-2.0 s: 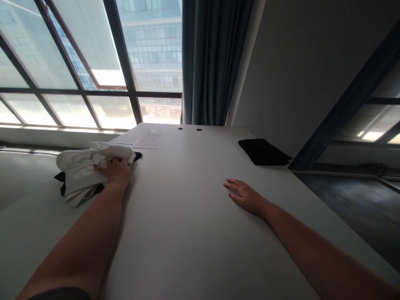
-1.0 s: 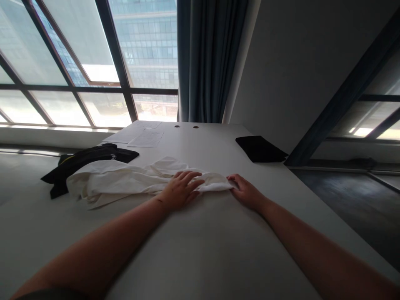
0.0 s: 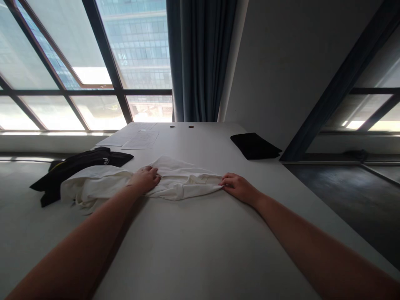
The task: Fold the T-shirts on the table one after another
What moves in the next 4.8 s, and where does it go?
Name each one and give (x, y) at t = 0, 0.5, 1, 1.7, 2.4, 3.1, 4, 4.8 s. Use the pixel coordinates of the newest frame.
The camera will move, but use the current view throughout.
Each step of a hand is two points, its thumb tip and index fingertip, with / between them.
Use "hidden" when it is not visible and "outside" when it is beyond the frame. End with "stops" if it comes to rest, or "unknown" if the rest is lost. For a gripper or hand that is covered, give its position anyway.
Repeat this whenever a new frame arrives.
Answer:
white T-shirt: (147, 183) (176, 209) (181, 219) (178, 208) (176, 210) (174, 201) (182, 194) (181, 190)
left hand: (159, 176)/(157, 170) (183, 205)/(180, 210) (193, 207)/(190, 197) (178, 181)/(177, 165) (186, 193)/(182, 188) unknown
right hand: (222, 187)/(219, 188) (241, 174)/(237, 174) (223, 183)/(216, 181) (218, 190)/(218, 186) (223, 182)/(232, 188) (228, 177)/(239, 185) (248, 171)/(251, 179) (276, 161)/(277, 169)

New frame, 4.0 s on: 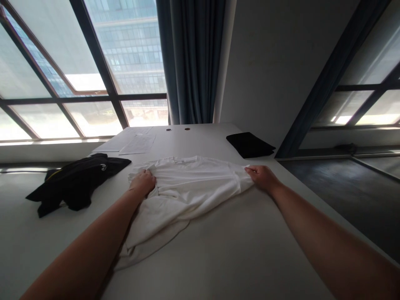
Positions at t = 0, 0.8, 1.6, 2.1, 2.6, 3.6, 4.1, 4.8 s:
white T-shirt: (181, 196) (180, 192) (184, 193) (184, 192) (184, 193) (184, 194) (181, 198) (172, 215)
left hand: (154, 176)/(151, 175) (141, 166)/(140, 169) (163, 175)/(165, 176) (162, 175)/(163, 176) (150, 188)/(149, 183) (145, 197)/(143, 201) (122, 193)/(117, 197) (110, 207)/(109, 208)
right hand: (244, 169)/(248, 177) (270, 159)/(271, 166) (211, 196)/(205, 185) (212, 190)/(205, 183) (240, 175)/(241, 172) (269, 174)/(270, 172) (209, 214)/(205, 212) (226, 235)/(220, 238)

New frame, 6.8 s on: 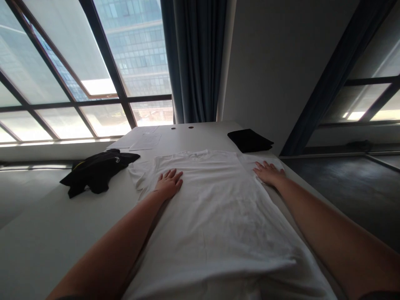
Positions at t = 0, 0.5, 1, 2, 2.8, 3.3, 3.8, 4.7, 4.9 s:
white T-shirt: (212, 210) (207, 208) (210, 205) (205, 206) (203, 207) (201, 204) stops
left hand: (181, 180)/(182, 173) (157, 171)/(148, 169) (165, 165)/(162, 160) (134, 179)/(128, 176) (135, 178)/(126, 177) (172, 193)/(178, 182) (170, 202)/(180, 198) (170, 194)/(168, 204) (170, 186)/(167, 194)
right hand: (253, 171)/(255, 163) (255, 167)/(260, 162) (256, 168)/(260, 162) (257, 167)/(270, 164) (261, 168)/(271, 167) (225, 188)/(219, 177) (227, 198)/(216, 189) (229, 189)/(227, 195) (233, 172)/(230, 177)

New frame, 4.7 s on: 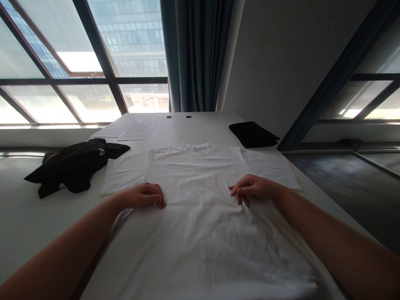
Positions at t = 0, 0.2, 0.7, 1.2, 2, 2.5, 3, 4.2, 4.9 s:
left hand: (164, 199)/(161, 209) (165, 187)/(160, 195) (152, 178)/(149, 169) (128, 172)/(121, 169) (114, 167)/(109, 162) (123, 166)/(120, 165) unknown
right hand: (235, 192)/(230, 198) (238, 171)/(234, 176) (231, 181)/(225, 171) stops

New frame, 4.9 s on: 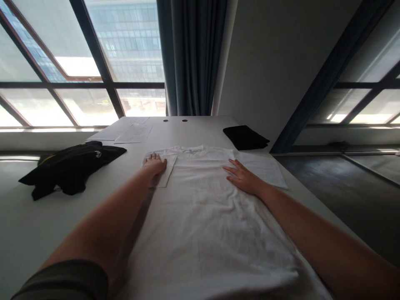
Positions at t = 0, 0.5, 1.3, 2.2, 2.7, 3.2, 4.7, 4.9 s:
right hand: (227, 176)/(224, 167) (251, 166)/(253, 160) (256, 166)/(258, 162) (272, 171)/(276, 174) (266, 158)/(261, 150) (234, 161)/(231, 148) (210, 161)/(213, 154) (208, 161)/(210, 153)

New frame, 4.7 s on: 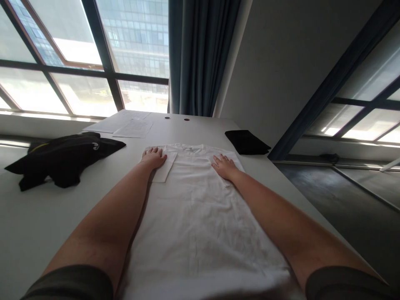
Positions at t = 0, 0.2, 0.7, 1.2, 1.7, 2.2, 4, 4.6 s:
white T-shirt: (194, 205) (193, 205) (189, 202) (188, 198) (186, 191) (187, 187) (193, 185) (190, 187)
left hand: (166, 155)/(162, 150) (166, 155)/(162, 150) (166, 151)/(161, 145) (167, 145)/(162, 141) unknown
right hand: (212, 164)/(214, 157) (210, 163)/(212, 156) (208, 158)/(210, 151) (206, 152)/(208, 146) (205, 147)/(206, 142) (204, 145)/(206, 140) (206, 147)/(208, 142) (228, 195)/(222, 181)

